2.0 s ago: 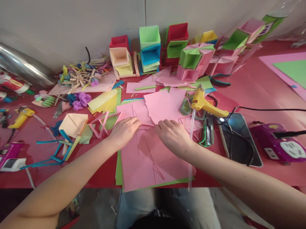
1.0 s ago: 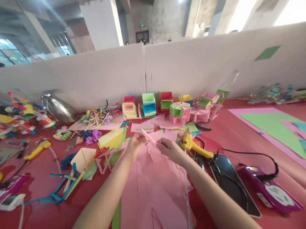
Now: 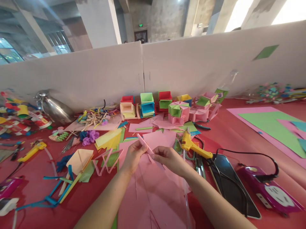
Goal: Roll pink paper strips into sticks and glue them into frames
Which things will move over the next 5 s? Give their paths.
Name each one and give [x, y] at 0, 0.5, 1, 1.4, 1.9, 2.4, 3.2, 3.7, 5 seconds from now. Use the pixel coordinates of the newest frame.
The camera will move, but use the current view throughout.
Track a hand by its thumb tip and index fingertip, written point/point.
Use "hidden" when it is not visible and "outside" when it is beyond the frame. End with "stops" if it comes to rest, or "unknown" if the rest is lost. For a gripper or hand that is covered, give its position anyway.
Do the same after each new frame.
rolled pink paper stick: [146, 145] [145, 146] [143, 145] [145, 147] [149, 155] [149, 154] [143, 145] [144, 142] [141, 145]
yellow hot glue gun: [193, 146] [193, 146] [193, 146] [193, 146] [193, 146] [193, 146] [193, 146] [193, 146] [178, 138]
left hand: [148, 145]/[148, 147] [146, 144]/[147, 147] [144, 142]/[146, 146] [142, 144]/[141, 136] [149, 155]/[150, 155] [149, 154]/[149, 155] [136, 148]/[143, 143] [145, 143]/[148, 143] [144, 141]/[144, 141]
right hand: [152, 155]/[154, 159] [151, 160]/[156, 160] [153, 152]/[152, 156] [156, 152]/[155, 156] [154, 157]/[153, 159] [155, 156]/[153, 157] [155, 150]/[154, 160] [150, 149]/[149, 159] [167, 145]/[164, 141]

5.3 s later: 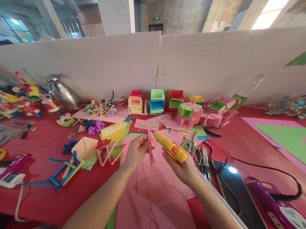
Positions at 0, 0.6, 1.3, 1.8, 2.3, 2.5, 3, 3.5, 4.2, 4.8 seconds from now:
rolled pink paper stick: [150, 144] [153, 146] [154, 147] [153, 145] [150, 143] [149, 141] [146, 139] [142, 135] [136, 132] [133, 130]
yellow hot glue gun: [171, 147] [173, 146] [174, 146] [173, 147] [169, 150] [169, 151] [166, 153] [163, 155] [160, 158] [159, 159]
left hand: [153, 140]/[153, 140] [157, 143]/[156, 143] [157, 143]/[156, 143] [154, 141]/[155, 141] [151, 139]/[153, 137] [151, 138]/[152, 138] [148, 136]/[150, 134] [143, 132]/[144, 130] [137, 129]/[137, 127] [134, 127]/[134, 126]
right hand: [164, 152]/[163, 151] [168, 149]/[170, 153] [169, 149]/[173, 155] [168, 152]/[173, 157] [165, 154]/[172, 161] [164, 155]/[171, 161] [163, 158]/[170, 163] [162, 161]/[168, 166] [162, 165]/[166, 168] [162, 166]/[165, 167]

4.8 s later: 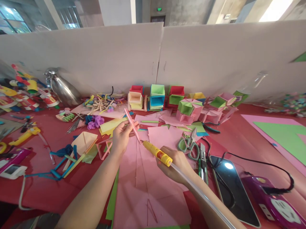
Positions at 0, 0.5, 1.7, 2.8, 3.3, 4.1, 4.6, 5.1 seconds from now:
rolled pink paper stick: [133, 125] [132, 125] [130, 126] [147, 136] [146, 135] [147, 135] [149, 133] [146, 132]
yellow hot glue gun: [158, 153] [158, 154] [158, 155] [193, 143] stops
left hand: [134, 122]/[134, 121] [133, 122]/[133, 120] [130, 121]/[130, 120] [147, 131]/[146, 130] [149, 133]/[148, 132] [149, 134]/[148, 133] [153, 140]/[156, 139] [149, 136]/[152, 137]
right hand: [160, 160]/[163, 161] [160, 161]/[165, 162] [160, 161]/[163, 163] [151, 152]/[154, 150] [154, 149]/[155, 153] [156, 150]/[156, 154] [158, 149]/[158, 153] [155, 151]/[155, 147]

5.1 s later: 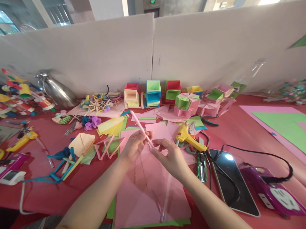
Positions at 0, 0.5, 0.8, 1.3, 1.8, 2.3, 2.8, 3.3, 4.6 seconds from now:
rolled pink paper stick: [142, 130] [143, 129] [148, 133] [162, 150] [160, 151] [160, 146] [160, 143] [161, 144] [159, 141]
left hand: [146, 134]/[148, 134] [147, 134]/[149, 130] [149, 136]/[152, 128] [161, 154]/[168, 151] [162, 147]/[165, 149] [164, 146]/[165, 151] [162, 145]/[165, 149] [160, 142]/[163, 148] [156, 142]/[157, 144]
right hand: [152, 148]/[152, 144] [155, 146]/[154, 152] [162, 140]/[159, 138] [167, 136]/[160, 138] [162, 140]/[163, 145] [164, 137]/[164, 142] [164, 137]/[162, 135] [163, 138]/[165, 129] [166, 139]/[166, 131]

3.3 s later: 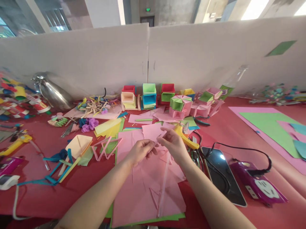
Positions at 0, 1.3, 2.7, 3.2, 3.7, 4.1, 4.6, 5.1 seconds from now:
rolled pink paper stick: [157, 142] [156, 143] [154, 144] [157, 130] [151, 125] [150, 122] [149, 125] [141, 129]
left hand: [156, 141]/[159, 147] [152, 142]/[153, 143] [148, 139]/[151, 139] [147, 139]/[149, 140] [145, 138]/[147, 137] [142, 133]/[141, 137] [148, 133]/[149, 133] [146, 139]/[146, 139]
right hand: [159, 137]/[161, 129] [161, 138]/[162, 131] [159, 139]/[162, 138] [160, 139]/[161, 140] [160, 137]/[162, 138] [162, 134]/[162, 136] [160, 136]/[158, 136] [156, 144]/[154, 146]

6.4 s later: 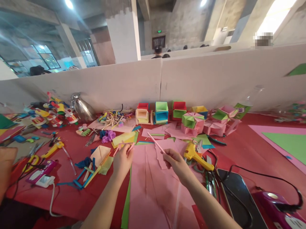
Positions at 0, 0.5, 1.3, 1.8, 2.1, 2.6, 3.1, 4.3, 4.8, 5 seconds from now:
rolled pink paper stick: [157, 144] [140, 151] [128, 158] stops
pink zigzag stick frame: [122, 150] [120, 148] [113, 158] stops
square pink paper sheet: [167, 148] [167, 148] [167, 148] [154, 146] [147, 157] [150, 168] [156, 187] hidden hidden hidden
rectangular pink paper strip: hidden hidden hidden [176, 149] [175, 150] [155, 149] [154, 171] [159, 173] stops
left hand: [134, 149]/[133, 150] [130, 149]/[129, 151] [149, 155]/[150, 156] [151, 147]/[150, 147] [143, 156]/[143, 155] [150, 172]/[152, 172] [155, 196]/[156, 201] [147, 184]/[147, 187] stops
right hand: [163, 154]/[164, 157] [145, 160]/[143, 158] [163, 165]/[164, 163] [161, 162]/[159, 156] [169, 162]/[169, 157] [169, 161]/[164, 160] [172, 178]/[166, 177] [175, 189]/[171, 184] [173, 186]/[169, 186] [172, 186]/[169, 185]

